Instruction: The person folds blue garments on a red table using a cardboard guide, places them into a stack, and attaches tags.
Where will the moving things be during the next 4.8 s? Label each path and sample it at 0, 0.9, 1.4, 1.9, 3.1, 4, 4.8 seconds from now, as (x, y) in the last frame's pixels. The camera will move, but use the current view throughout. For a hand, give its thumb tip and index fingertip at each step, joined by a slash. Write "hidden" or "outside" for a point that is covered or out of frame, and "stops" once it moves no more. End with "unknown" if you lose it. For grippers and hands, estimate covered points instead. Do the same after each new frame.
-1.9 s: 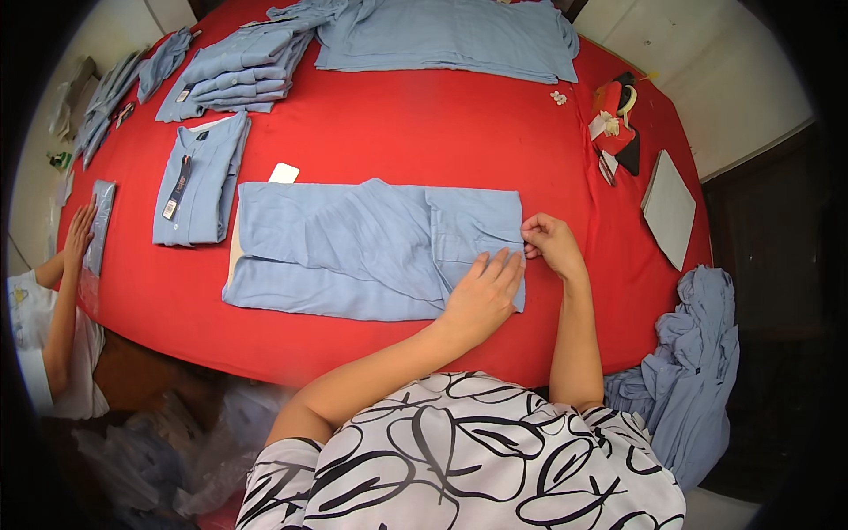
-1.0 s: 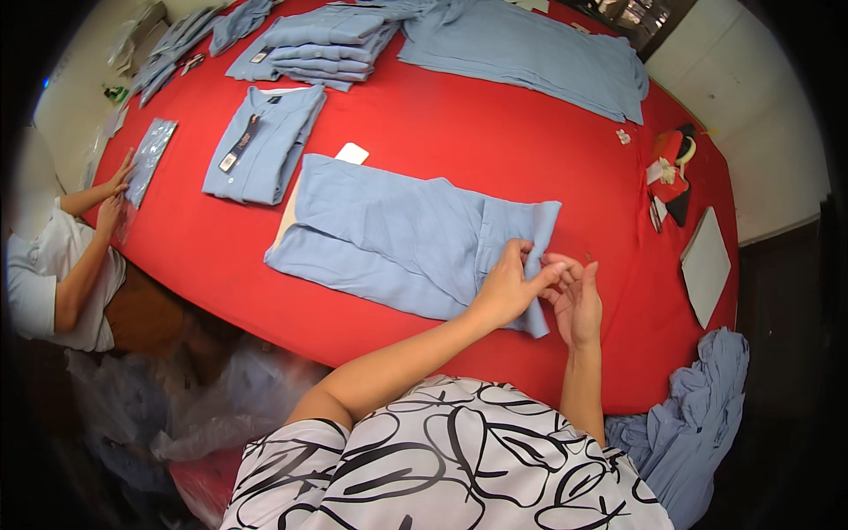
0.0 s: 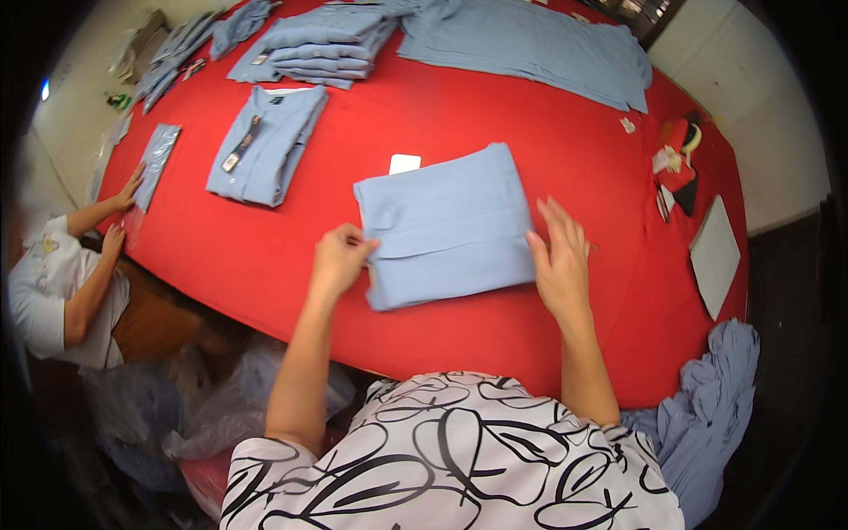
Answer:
light blue button shirt: (448, 228) (508, 232) (509, 233) (510, 231) (464, 274) (260, 167) (256, 132)
left hand: (374, 241)/(363, 244) (451, 291)/(434, 287) (452, 296)/(442, 294) (455, 297)/(433, 300) (430, 173)/(424, 175) (221, 120)/(234, 86) (302, 161)/(294, 124)
right hand: (525, 238)/(538, 206) (541, 297)/(539, 271) (556, 297)/(558, 296) (555, 293)/(563, 303) (538, 216)/(538, 205) (309, 130)/(320, 93) (441, 64)/(438, 57)

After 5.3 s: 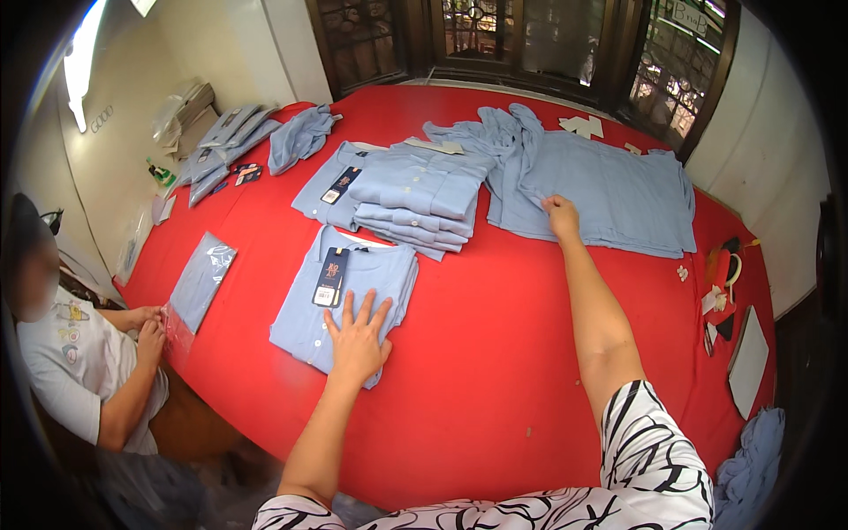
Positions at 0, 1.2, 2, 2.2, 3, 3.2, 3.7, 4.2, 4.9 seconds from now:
light blue button shirt: (596, 192) (605, 431) (604, 442) (600, 474) (554, 425) (549, 416) (549, 416) (549, 416) (533, 405)
left hand: (383, 343)/(388, 300) (434, 324)/(423, 295) (596, 320)/(583, 311) (445, 329)/(443, 325) (509, 330)/(489, 294) (509, 348)/(493, 315) unknown
right hand: (541, 203)/(543, 203) (637, 505)/(642, 501) (638, 475)/(635, 475) (708, 497)/(712, 494) (671, 336)/(678, 330) (656, 312)/(676, 299) (658, 279)/(678, 270) (658, 274)/(675, 261) (652, 363)/(664, 342)

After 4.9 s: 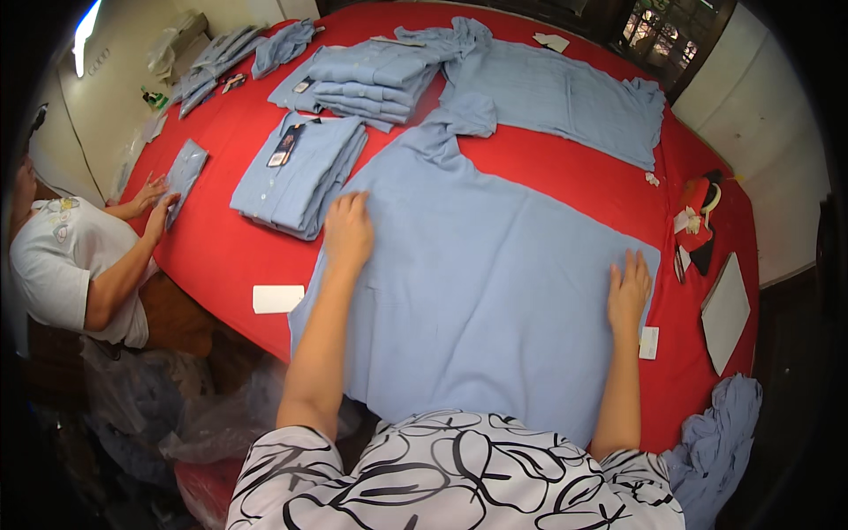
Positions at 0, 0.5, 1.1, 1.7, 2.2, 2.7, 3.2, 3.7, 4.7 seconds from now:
light blue button shirt: (477, 291) (470, 306) (480, 316) (486, 319) (490, 297) stops
small white label with tape: (648, 342) (648, 342) (648, 342) (648, 342) (651, 344) (696, 299) (676, 243) (690, 249) (690, 249)
left hand: (370, 206)/(365, 184) (297, 307)/(282, 303) (280, 332)/(276, 321) (287, 343)/(277, 313) (382, 277)/(380, 252) (378, 282)/(376, 255) (376, 288)/(373, 260) (375, 287)/(375, 257) (380, 278)/(378, 251)
right hand: (612, 270)/(627, 251) (628, 401)/(641, 396) (566, 446)/(570, 444) (595, 449)/(602, 447) (647, 338)/(655, 328) (702, 290)/(703, 287) (687, 235)/(696, 241) (665, 289)/(668, 299) (642, 277)/(657, 252)

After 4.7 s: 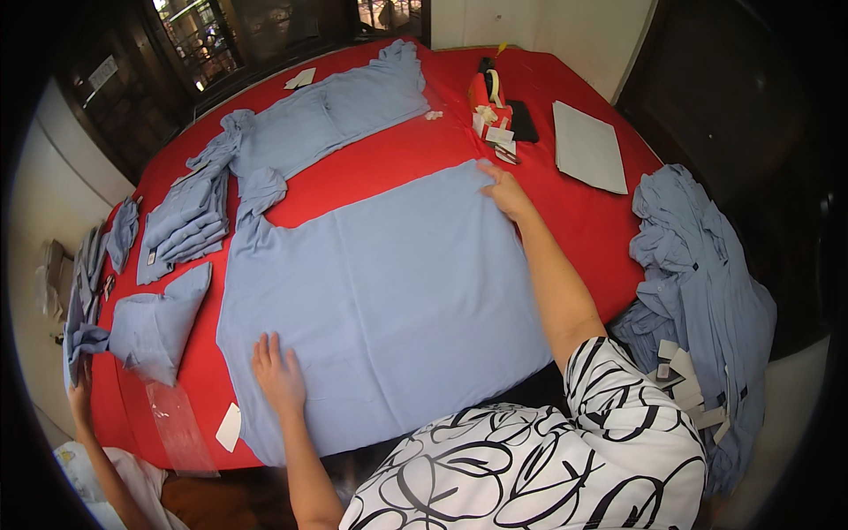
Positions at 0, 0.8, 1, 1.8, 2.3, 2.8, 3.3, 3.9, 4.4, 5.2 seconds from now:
light blue button shirt: (384, 305) (388, 316) (387, 316) (273, 377) stops
thin cardboard sheet: (588, 147) (588, 147) (588, 147) (588, 147) (602, 140) (388, 158) (268, 401) (255, 404) (255, 404) (247, 402)
left hand: (283, 362)/(266, 344) (282, 356)/(267, 338) (279, 359)/(264, 340) (264, 389)/(245, 374) (272, 388)/(250, 372) (266, 424)/(250, 413) (255, 447)/(239, 443) (265, 414)/(250, 409) (277, 397)/(256, 392) (279, 395)/(255, 388)
right hand: (471, 193)/(467, 165) (550, 316)/(559, 311) (554, 323)/(558, 315) (549, 168)/(567, 158) (561, 157)/(572, 156) (498, 159)/(473, 141) (300, 323)/(293, 322) (294, 323)/(285, 321) stops

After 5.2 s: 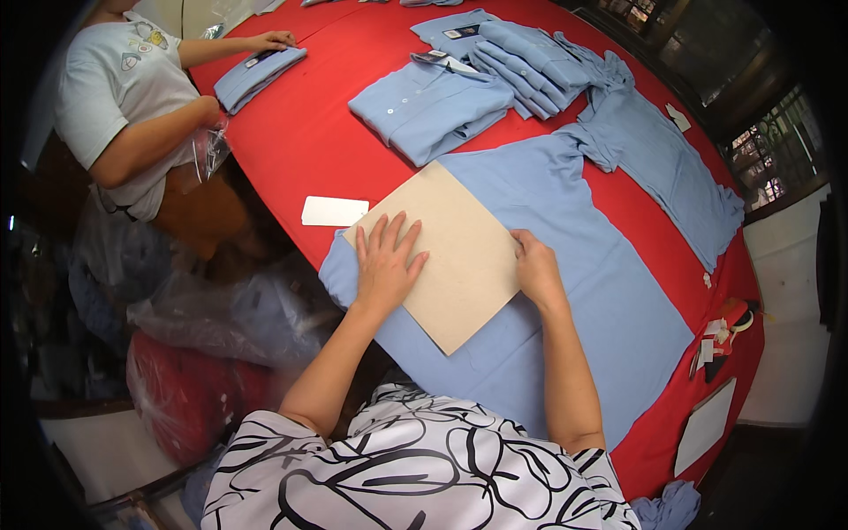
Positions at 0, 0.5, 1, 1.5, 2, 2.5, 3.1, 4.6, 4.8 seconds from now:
light blue button shirt: (537, 318) (537, 318) (537, 318) (543, 305) (510, 314) (494, 320) (506, 334) (510, 359) (494, 345)
thin cardboard sheet: (440, 257) (437, 258) (398, 206) stops
left hand: (424, 256)/(417, 224) (420, 258)/(413, 226) (432, 263)/(421, 221) (438, 268)/(428, 223) (433, 269)/(424, 224) (418, 234)/(396, 196) (418, 253)/(428, 224) (394, 279)/(407, 230) (397, 287)/(414, 242)
right hand: (520, 248)/(512, 232) (517, 249)/(511, 234) (518, 255)/(526, 239) (528, 249)/(534, 237) (474, 214)/(469, 185) (418, 226)/(427, 198) (639, 324)/(642, 305) (598, 460)/(616, 461) (580, 454)/(599, 449)

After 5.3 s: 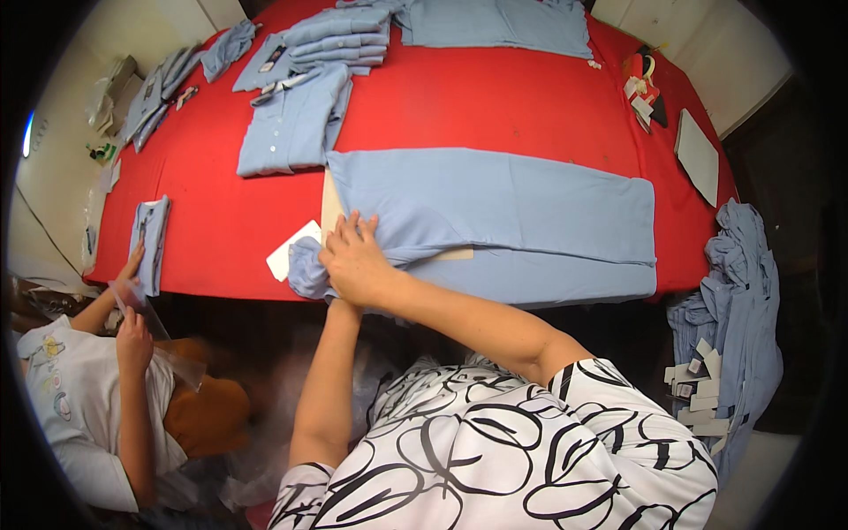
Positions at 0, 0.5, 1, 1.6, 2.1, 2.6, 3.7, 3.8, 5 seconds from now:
light blue button shirt: (484, 225) (477, 237) (479, 242) (477, 237) (476, 237) (453, 228) (513, 222) (510, 224) (524, 208)
thin cardboard sheet: (331, 203) (331, 203) (331, 203) (331, 203) (331, 203) (323, 194) (324, 181) (321, 184) (329, 182)
left hand: (369, 250)/(364, 220) (391, 261)/(363, 226) (373, 271)/(361, 223) (378, 274)/(370, 223) (376, 268)/(368, 229) (337, 209)/(346, 216) (350, 191)/(337, 190) stops
right hand: (327, 271)/(324, 243) (553, 286)/(561, 270) (531, 213)/(543, 198) (529, 330)/(525, 322) (434, 351)/(433, 342) (480, 160)/(450, 155) (659, 211)/(656, 208) (645, 202)/(645, 203) (647, 202)/(645, 180)

